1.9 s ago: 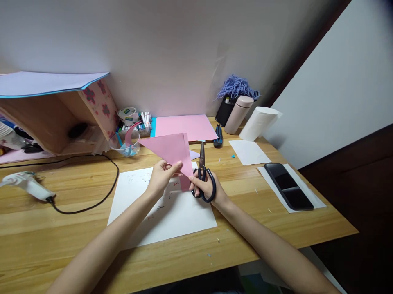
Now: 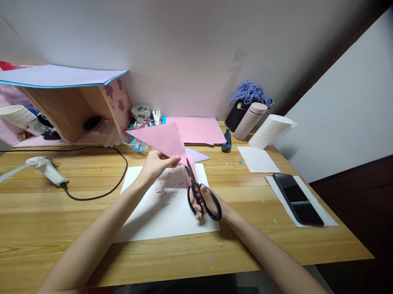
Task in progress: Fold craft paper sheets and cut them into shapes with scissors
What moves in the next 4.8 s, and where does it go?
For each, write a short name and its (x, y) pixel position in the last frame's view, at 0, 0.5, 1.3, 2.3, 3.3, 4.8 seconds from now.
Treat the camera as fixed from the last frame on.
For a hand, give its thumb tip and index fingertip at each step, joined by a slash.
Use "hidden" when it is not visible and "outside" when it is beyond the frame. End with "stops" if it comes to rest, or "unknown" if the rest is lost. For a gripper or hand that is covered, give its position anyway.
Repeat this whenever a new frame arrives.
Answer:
folded pink paper triangle: (163, 139) (163, 138) (163, 139) (164, 141) (168, 144) (173, 149)
black scissors: (196, 189) (195, 189) (193, 185) (188, 178) (190, 177) (192, 177)
right hand: (204, 185)/(191, 201) (195, 189)/(192, 201) (191, 186)/(190, 197) (190, 177)/(186, 189) (187, 177)/(187, 188) (192, 173)/(186, 187)

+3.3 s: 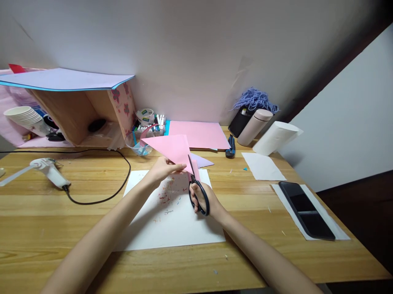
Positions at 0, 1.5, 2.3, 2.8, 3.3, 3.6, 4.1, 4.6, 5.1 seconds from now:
folded pink paper triangle: (174, 149) (178, 154) (180, 155) (181, 156) (182, 156) (184, 157) (185, 161) stops
black scissors: (195, 184) (197, 183) (198, 184) (199, 184) (200, 183) (200, 183) (201, 184) (202, 183) (204, 183)
right hand: (192, 184)/(191, 195) (197, 179)/(190, 193) (197, 179)/(190, 192) (199, 178)/(191, 191) (197, 178)/(192, 190) (197, 181)/(193, 192) (203, 177)/(194, 198) (202, 178)/(193, 196) (209, 179)/(196, 198)

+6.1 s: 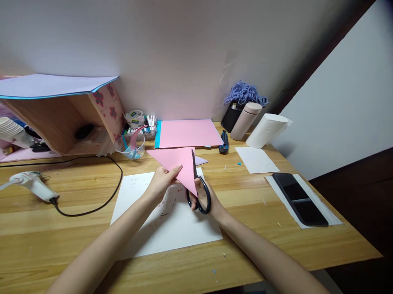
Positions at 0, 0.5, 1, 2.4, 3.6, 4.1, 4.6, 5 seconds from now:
folded pink paper triangle: (179, 163) (181, 165) (180, 165) (150, 178) (142, 188) stops
black scissors: (197, 181) (198, 181) (198, 180) (230, 164) (232, 168) stops
thin pink paper offcut: hidden hidden hidden (204, 180) (121, 137) (128, 132) (122, 148) (122, 148)
left hand: (183, 165)/(185, 169) (184, 167)/(186, 170) (185, 167)/(187, 171) (159, 179)/(150, 170) (115, 142)/(116, 144) (123, 139)/(126, 139) (186, 176)/(181, 166) (191, 173)/(191, 172)
right hand: (195, 180)/(191, 198) (199, 178)/(192, 198) (196, 178)/(192, 199) (230, 168)/(233, 169) (205, 168)/(204, 170) (202, 170)/(201, 173) (194, 176)/(194, 173) (194, 176)/(195, 172)

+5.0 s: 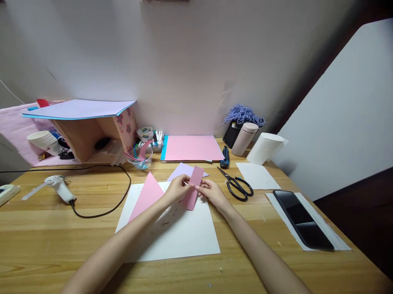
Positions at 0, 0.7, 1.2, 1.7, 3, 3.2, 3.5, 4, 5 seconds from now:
folded pink paper triangle: (148, 195) (155, 197) (159, 206) (160, 209) (184, 182) (184, 183) (185, 184) (180, 185) (192, 196)
wide pink paper strip: (193, 188) (203, 176) (177, 166) (158, 164) stops
left hand: (192, 185)/(193, 184) (156, 191)/(152, 183) (162, 200)/(156, 200) (163, 203)/(156, 204) (184, 197)/(177, 177) (183, 199)/(178, 180) (183, 196)/(180, 182) (170, 182)/(173, 189) (188, 212)/(191, 191)
right hand: (195, 187)/(196, 184) (201, 178)/(203, 178) (177, 166)/(181, 167) (160, 162)/(160, 160) (192, 189)/(194, 192) (192, 190)/(195, 194) (192, 190)/(198, 194) (189, 198)/(190, 197) (203, 181)/(191, 184)

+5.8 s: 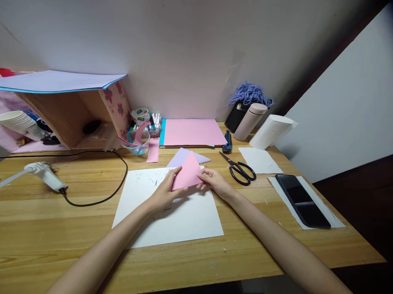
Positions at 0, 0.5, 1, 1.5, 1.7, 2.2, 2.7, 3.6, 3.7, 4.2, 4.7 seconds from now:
folded pink paper triangle: (189, 173) (191, 174) (190, 176) (188, 171) (193, 178) (193, 181) (192, 181) (192, 179) stops
left hand: (186, 188)/(184, 168) (184, 184)/(185, 168) (183, 187)/(187, 184) (186, 190)/(186, 180) (185, 190)/(186, 183) (184, 187)/(185, 187) (183, 185)/(183, 187) (182, 185)/(181, 185) (180, 181)/(179, 183) (180, 185)/(182, 184) (183, 185)/(183, 186)
right hand: (197, 176)/(198, 178) (196, 176)/(199, 179) (204, 189)/(198, 182) (200, 182)/(196, 181) (200, 184)/(196, 184) (201, 188)/(196, 188) (198, 186)/(196, 182) (198, 186)/(195, 173) (199, 186)/(194, 173) (198, 185)/(196, 185) (198, 183)/(198, 179)

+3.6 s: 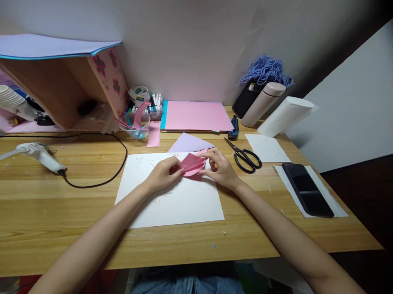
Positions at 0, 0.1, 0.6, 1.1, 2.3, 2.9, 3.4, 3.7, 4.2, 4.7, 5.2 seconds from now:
folded pink paper triangle: (194, 164) (193, 163) (194, 162) (194, 163) (190, 160) (184, 158) (185, 157) (186, 158) (188, 167) (183, 150) (190, 160)
left hand: (183, 170)/(183, 171) (182, 166)/(180, 168) (181, 170)/(183, 169) (185, 171)/(184, 171) (180, 162)/(178, 164) (168, 153)/(167, 153) (170, 153)/(168, 154) (170, 154)/(166, 147) (182, 170)/(177, 152) (181, 159)/(181, 159) (178, 167)/(180, 159)
right hand: (200, 171)/(198, 158) (201, 172)/(196, 159) (201, 170)/(198, 171) (200, 168)/(200, 165) (202, 170)/(197, 166) (204, 168)/(200, 170) (203, 165)/(208, 168) (204, 161)/(203, 163) (204, 158)/(198, 159) (193, 171)/(192, 160) (198, 169)/(196, 159)

